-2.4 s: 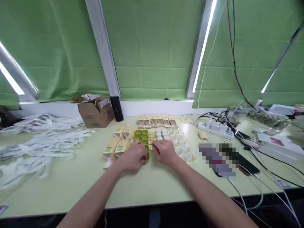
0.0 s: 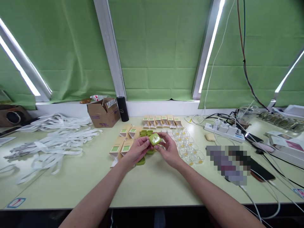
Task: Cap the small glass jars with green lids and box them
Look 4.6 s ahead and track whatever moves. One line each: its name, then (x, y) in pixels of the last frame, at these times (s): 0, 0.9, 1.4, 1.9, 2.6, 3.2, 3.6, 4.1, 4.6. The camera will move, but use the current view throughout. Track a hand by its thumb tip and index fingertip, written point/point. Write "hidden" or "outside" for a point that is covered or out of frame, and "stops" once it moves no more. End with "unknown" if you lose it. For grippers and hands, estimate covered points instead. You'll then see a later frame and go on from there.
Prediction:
green square lid: (154, 139) (145, 134) (140, 131) (142, 132) (144, 127) (151, 133) (155, 137) (156, 140) (157, 141)
small pale yellow plastic clip: (156, 139) (146, 134) (140, 132) (142, 133) hidden hidden hidden hidden hidden
left hand: (151, 142)/(152, 143) (145, 137)/(146, 131) (139, 134)/(139, 131) (140, 135)/(142, 128) (143, 131)/(144, 125) (150, 135)/(151, 127) (153, 139)/(155, 131) (155, 141)/(157, 133) (156, 144)/(159, 135)
right hand: (154, 146)/(157, 136) (166, 135)/(164, 135) (161, 147)/(159, 149) (160, 150)/(159, 151) (162, 142)/(161, 144) (167, 135)/(165, 135) (164, 138)/(161, 135) (163, 140)/(159, 138) (161, 142)/(157, 143)

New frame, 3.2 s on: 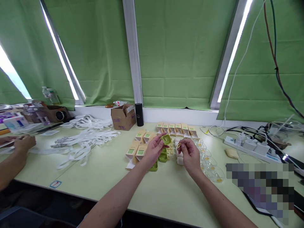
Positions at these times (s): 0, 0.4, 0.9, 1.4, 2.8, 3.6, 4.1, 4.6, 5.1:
green square lid: (166, 139) (169, 144) (171, 147) stops
left hand: (165, 142)/(166, 134) (168, 146)/(169, 138) (170, 148)/(172, 140) (171, 151)/(174, 143) (171, 151)/(174, 143) (168, 145)/(167, 143) (168, 146)/(167, 148) stops
right hand: (182, 143)/(180, 143) (179, 146)/(176, 143) (178, 147)/(174, 145) (176, 150)/(171, 150) (174, 150)/(172, 148) (173, 152)/(172, 143) stops

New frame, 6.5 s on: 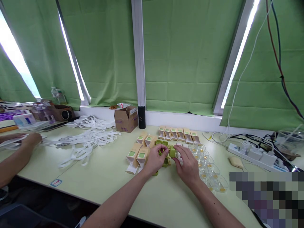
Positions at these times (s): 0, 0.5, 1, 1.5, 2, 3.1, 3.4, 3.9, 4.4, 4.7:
left hand: (169, 150)/(168, 152) (168, 149)/(167, 152) (165, 147)/(165, 148) (172, 156)/(172, 146) (172, 156)/(172, 146) (171, 155)/(172, 146) (171, 156)/(172, 147) (171, 156)/(172, 146) (168, 148)/(168, 148) (169, 148)/(168, 156)
right hand: (175, 156)/(174, 146) (175, 155)/(174, 146) (176, 156)/(175, 146) (177, 157)/(176, 143) (177, 157)/(173, 151) (176, 157)/(172, 153) (177, 157)/(171, 152) (177, 156)/(171, 150) (176, 158)/(174, 146) (176, 158)/(174, 147)

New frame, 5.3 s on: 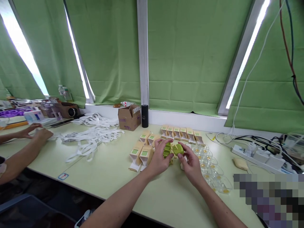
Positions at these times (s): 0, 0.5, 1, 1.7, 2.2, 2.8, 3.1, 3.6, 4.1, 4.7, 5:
green square lid: (177, 149) (169, 143) (166, 140) (167, 141) (171, 145) (172, 147) (173, 148) stops
white rounded insert: hidden (185, 166) (191, 162) (181, 148) (183, 147) (180, 148) (179, 150) stops
left hand: (172, 154)/(173, 142) (173, 148)/(170, 137) (166, 141)/(164, 138) (166, 142)/(166, 136) (171, 145)/(171, 139) (174, 149)/(172, 142) (177, 152)/(173, 144) (177, 153)/(173, 145) (179, 157)/(173, 147) (178, 155)/(173, 150) (178, 156)/(174, 150)
right hand: (179, 154)/(179, 144) (188, 148)/(184, 145) (189, 162)/(190, 161) (184, 149)/(181, 148) (185, 150)/(184, 144) (180, 150)/(180, 144) (180, 150)/(179, 146) stops

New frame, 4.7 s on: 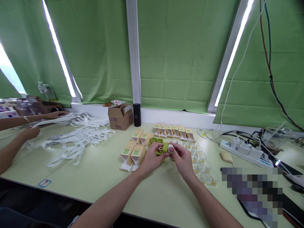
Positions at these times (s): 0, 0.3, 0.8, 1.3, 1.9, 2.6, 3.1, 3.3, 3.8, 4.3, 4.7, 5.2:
white rounded insert: (171, 148) (170, 149) (165, 145) (165, 148) (165, 150) (165, 150) (164, 150) (165, 149) (164, 150) (163, 149) (166, 147) hidden
left hand: (169, 153)/(165, 149) (169, 154)/(166, 149) (167, 148)/(162, 138) (166, 149)/(167, 139) (168, 149)/(168, 142) (166, 149)/(166, 142) (165, 150)/(165, 142) (166, 151)/(163, 138) (169, 151)/(167, 140) (167, 150)/(167, 142) (160, 144)/(165, 140) (163, 153)/(169, 144)
right hand: (170, 147)/(168, 145) (169, 148)/(169, 145) (167, 146)/(166, 142) (167, 152)/(163, 144) (167, 153)/(164, 146) (169, 153)/(164, 146) (168, 154)/(164, 146) (168, 154)/(165, 144) (169, 154)/(165, 144) (168, 154)/(165, 144) (168, 153)/(169, 145) (171, 148)/(171, 144)

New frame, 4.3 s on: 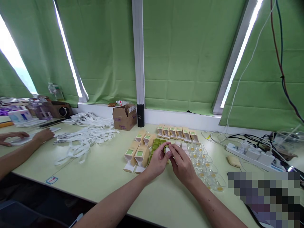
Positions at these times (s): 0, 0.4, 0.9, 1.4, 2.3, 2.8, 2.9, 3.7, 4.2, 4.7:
green square lid: (166, 149) (168, 151) (170, 148) (166, 143) (161, 139) stops
white rounded insert: (168, 151) (171, 149) hidden hidden hidden hidden hidden hidden (163, 141) (162, 141)
small clear jar with yellow dot: hidden hidden hidden hidden (188, 154) (170, 147) (170, 150) (171, 150) (168, 151) (168, 153)
left hand: (172, 151)/(171, 144) (165, 145)/(169, 141) (167, 155)/(174, 146) (167, 146)/(165, 140) (163, 141)/(162, 140) (159, 139)/(159, 139) (159, 139)/(159, 139) (160, 140)/(160, 141) stops
right hand: (172, 156)/(169, 145) (172, 155)/(173, 146) (176, 150)/(175, 146) (187, 143)/(183, 143) (192, 157)/(192, 159) (174, 147)/(174, 144) (175, 147)/(173, 146) (172, 151)/(173, 147) (166, 156)/(171, 145) (170, 160)/(169, 149)

